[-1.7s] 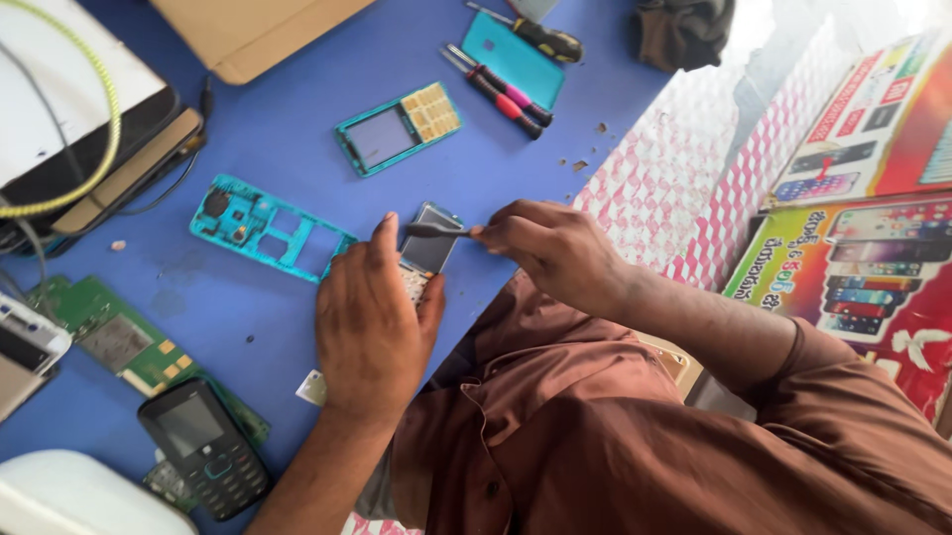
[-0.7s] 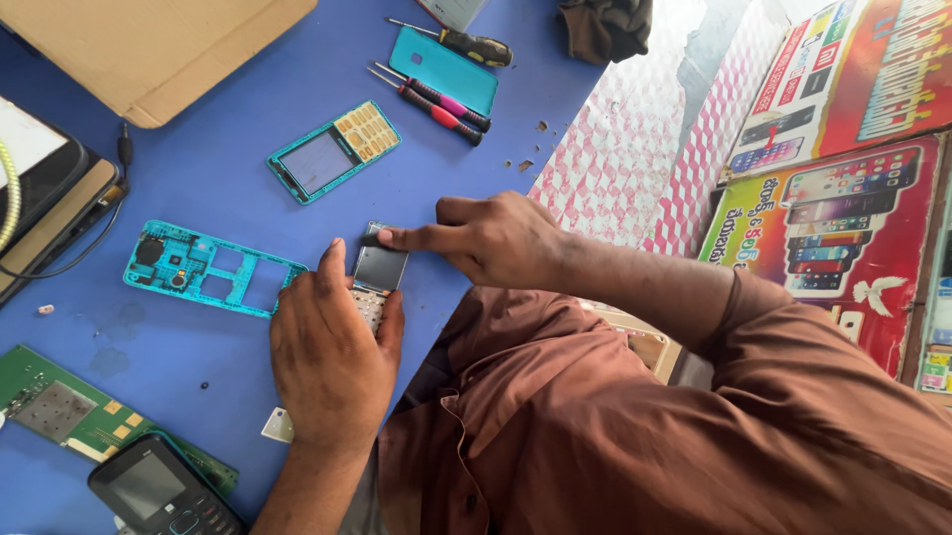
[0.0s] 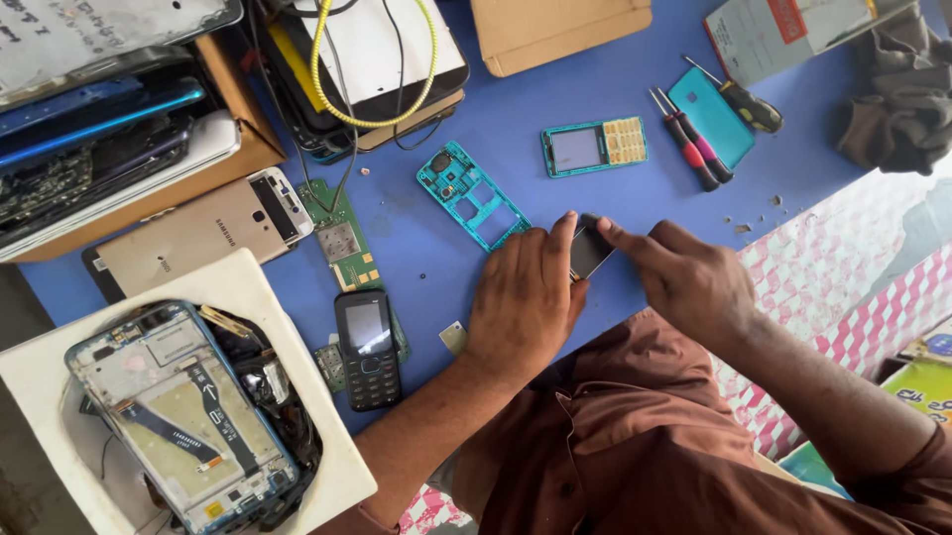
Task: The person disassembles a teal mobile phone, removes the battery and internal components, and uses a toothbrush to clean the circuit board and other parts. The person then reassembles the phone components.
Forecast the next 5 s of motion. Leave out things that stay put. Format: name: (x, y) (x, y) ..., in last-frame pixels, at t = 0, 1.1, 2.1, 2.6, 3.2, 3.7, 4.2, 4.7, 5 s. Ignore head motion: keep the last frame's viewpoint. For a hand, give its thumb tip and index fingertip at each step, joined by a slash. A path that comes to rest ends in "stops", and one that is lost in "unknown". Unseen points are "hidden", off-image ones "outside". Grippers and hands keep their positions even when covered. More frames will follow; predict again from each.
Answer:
dark gray toothbrush: (593, 223) (627, 236) (589, 261) (587, 256) (583, 252) (573, 266) (564, 273) (582, 271) (604, 251)
left hand: (580, 286)/(567, 215) (580, 286)/(565, 234) (581, 285)/(561, 237) (580, 286)/(561, 239) (575, 287)/(558, 217) (575, 280)/(559, 214) (577, 275)/(558, 215) (575, 286)/(564, 230) (580, 284)/(565, 235)
right hand: (635, 264)/(596, 235) (663, 270)/(634, 244) (632, 280)/(603, 253) (628, 275)/(595, 249) (612, 285)/(586, 253) (611, 290)/(586, 252) (607, 292)/(578, 260) (625, 293)/(600, 258) (639, 295)/(619, 262)

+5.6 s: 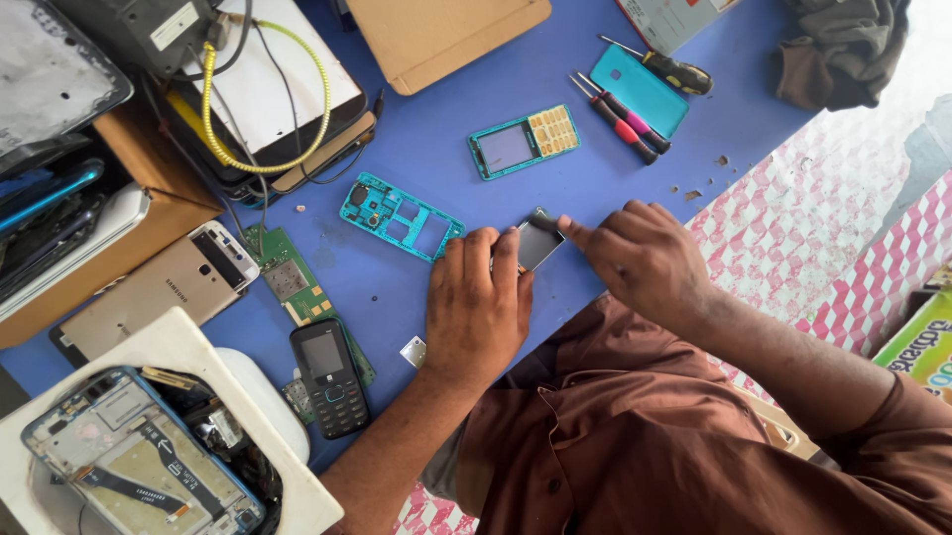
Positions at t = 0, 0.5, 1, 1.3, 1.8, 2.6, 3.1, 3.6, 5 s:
dark gray toothbrush: (552, 224) (559, 254) (567, 249) (563, 247) (548, 239) (538, 222) (533, 225) (520, 235) (541, 210)
left hand: (528, 278)/(509, 231) (534, 276)/(515, 227) (520, 274)/(508, 224) (519, 272)/(506, 222) (518, 269)/(503, 219) (519, 267)/(500, 215) (518, 264)/(495, 208) (520, 258)/(501, 204) (521, 254)/(499, 203)
right hand: (584, 256)/(558, 231) (600, 267)/(572, 252) (608, 257)/(574, 244) (599, 252)/(571, 243) (585, 249)/(561, 233) (570, 244)/(547, 220) (560, 239)/(538, 216) (553, 250)/(534, 220) (563, 240)/(545, 213)

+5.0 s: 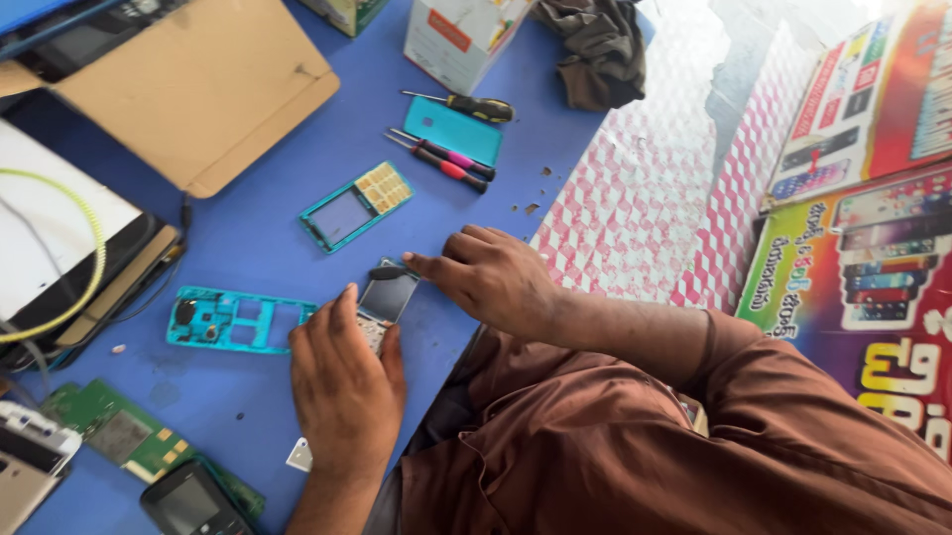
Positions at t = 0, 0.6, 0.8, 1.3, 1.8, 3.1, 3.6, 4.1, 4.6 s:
dark gray toothbrush: (399, 272) (408, 253) (404, 257) (403, 263) (407, 265) (432, 281) (418, 269) (416, 288) (437, 273)
phone circuit board with screen and keypad contacts: (379, 309) (385, 312) (387, 312) (387, 314) (388, 314) (399, 310) stops
left hand: (391, 323)/(345, 286) (398, 332)/(350, 289) (398, 330)/(351, 288) (396, 332)/(352, 292) (396, 336)/(351, 295) (408, 338)/(369, 299) (411, 337)/(371, 302) (410, 336)/(366, 302) (416, 340)/(367, 293)
right hand: (431, 292)/(403, 274) (429, 258)/(424, 245) (437, 266)/(413, 249) (433, 265)/(408, 244) (429, 267)/(411, 246) (480, 270)/(436, 278) (450, 277)/(429, 282) (452, 303)/(416, 288) (439, 278)/(411, 254)

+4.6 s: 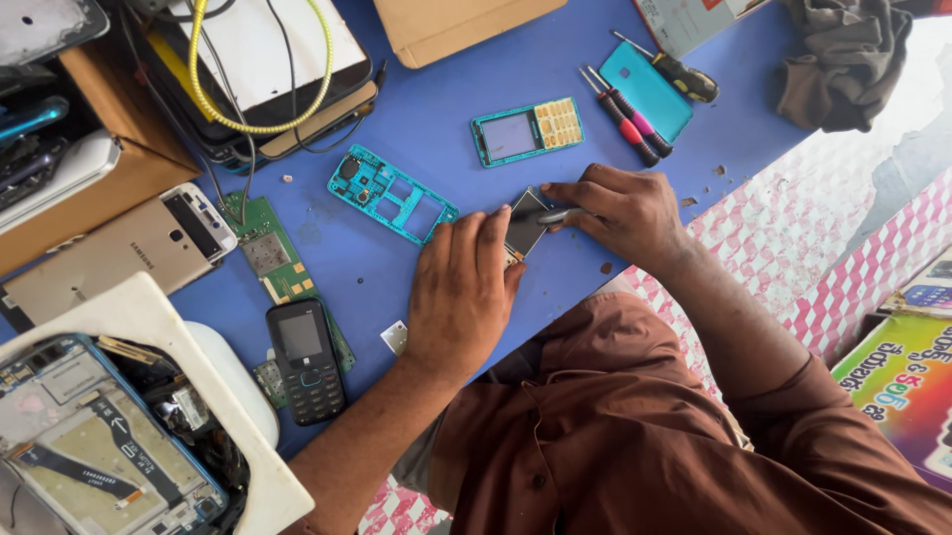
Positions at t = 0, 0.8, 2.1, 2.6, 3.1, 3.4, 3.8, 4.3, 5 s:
dark gray toothbrush: (562, 217) (561, 220) (566, 252) (567, 254) (581, 229) (582, 219) (572, 220) (588, 242) (553, 248)
phone circuit board with screen and keypad contacts: (518, 239) (519, 247) (548, 252) (543, 249) (537, 245) (535, 244) (536, 247) (540, 248) (530, 243)
left hand: (519, 270)/(502, 205) (538, 282)/(512, 207) (537, 289)/(536, 244) (523, 271)/(528, 244) (515, 268)/(520, 245) (513, 266)/(519, 242) (515, 270)/(519, 243) (522, 266)/(523, 247) (513, 267)/(515, 243)
right hand: (560, 222)/(548, 187) (555, 220)/(537, 188) (613, 272)/(579, 250) (604, 271)/(574, 243) (614, 258)/(585, 233) (609, 255)/(582, 227) (605, 252)/(580, 224) (617, 268)/(596, 247) (592, 269)/(565, 241)

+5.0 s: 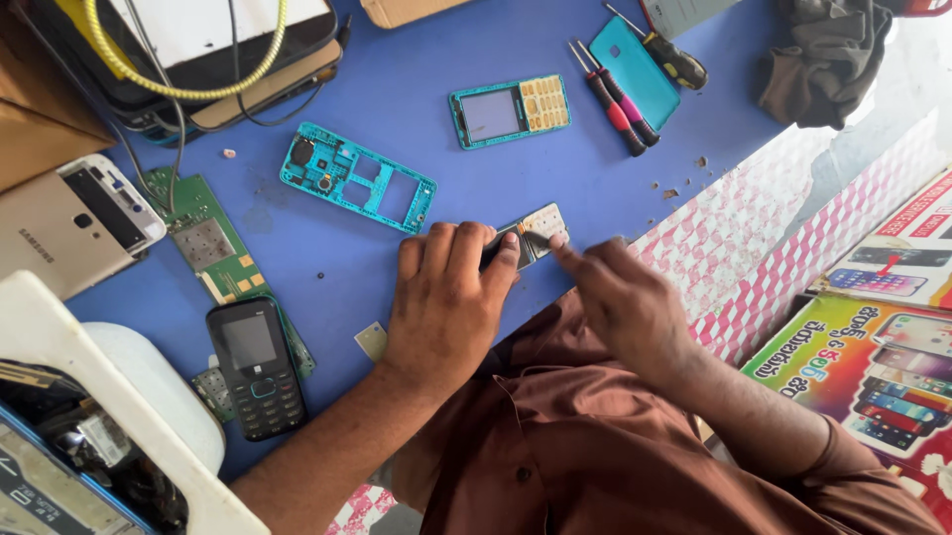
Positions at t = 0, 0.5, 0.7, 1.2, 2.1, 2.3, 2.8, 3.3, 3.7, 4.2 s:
dark gray toothbrush: (544, 242) (535, 224) (545, 251) (549, 260) (572, 208) (560, 217) (575, 258) (594, 312) (613, 368) (729, 242)
phone circuit board with screen and keypad contacts: (525, 239) (520, 238) (520, 240) (521, 242) (524, 234) (529, 235) (521, 236) (509, 233) (510, 234) (512, 281)
left hand: (506, 264)/(508, 237) (501, 264)/(502, 240) (502, 259)/(501, 240) (502, 262)/(504, 241) (515, 272)/(509, 239) (507, 268)/(511, 239) (504, 269)/(501, 239) (496, 266)/(489, 239) (501, 269)/(490, 247) (511, 335)/(483, 297)
right hand: (584, 266)/(560, 235) (571, 261)/(547, 224) (576, 281)/(551, 246) (582, 289)/(555, 252) (602, 243)/(575, 214) (592, 234)/(570, 208) (643, 512)/(604, 518) outside (634, 420)/(612, 433) (736, 247)/(700, 203)

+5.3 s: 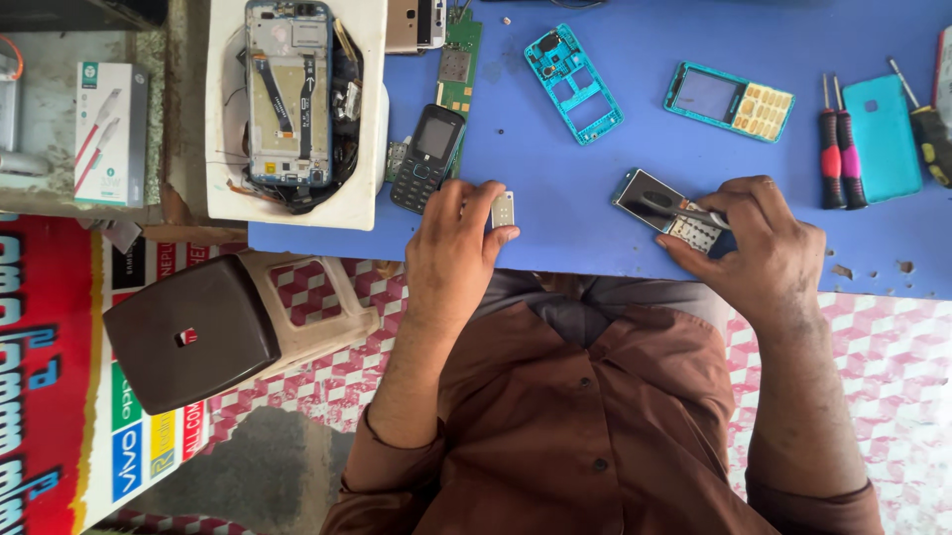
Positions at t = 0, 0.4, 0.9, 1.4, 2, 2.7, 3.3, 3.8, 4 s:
dark gray toothbrush: (705, 217) (722, 202) (723, 150) (718, 160) (697, 165) (700, 185) (698, 181) stops
phone circuit board with screen and keypad contacts: (669, 213) (667, 189) (667, 168) (660, 164) (648, 157) (652, 183) stops
small metal shield plate: (503, 210) (497, 211) (551, 184) (559, 194) (541, 182) (526, 168) (528, 183) (523, 190) (525, 193)
left hand: (520, 234)/(497, 185) (512, 220)/(490, 195) (561, 189)/(546, 177) (553, 197)/(559, 177) (548, 184)/(537, 156) (509, 179)/(523, 127) (521, 184)/(530, 155) (529, 188)/(507, 188) (536, 193)/(507, 199)
right hand: (663, 235)/(705, 210) (676, 211)/(708, 196) (705, 155)/(687, 180) (700, 158)/(681, 181) (681, 156)/(649, 155) (682, 181)/(658, 176) stops

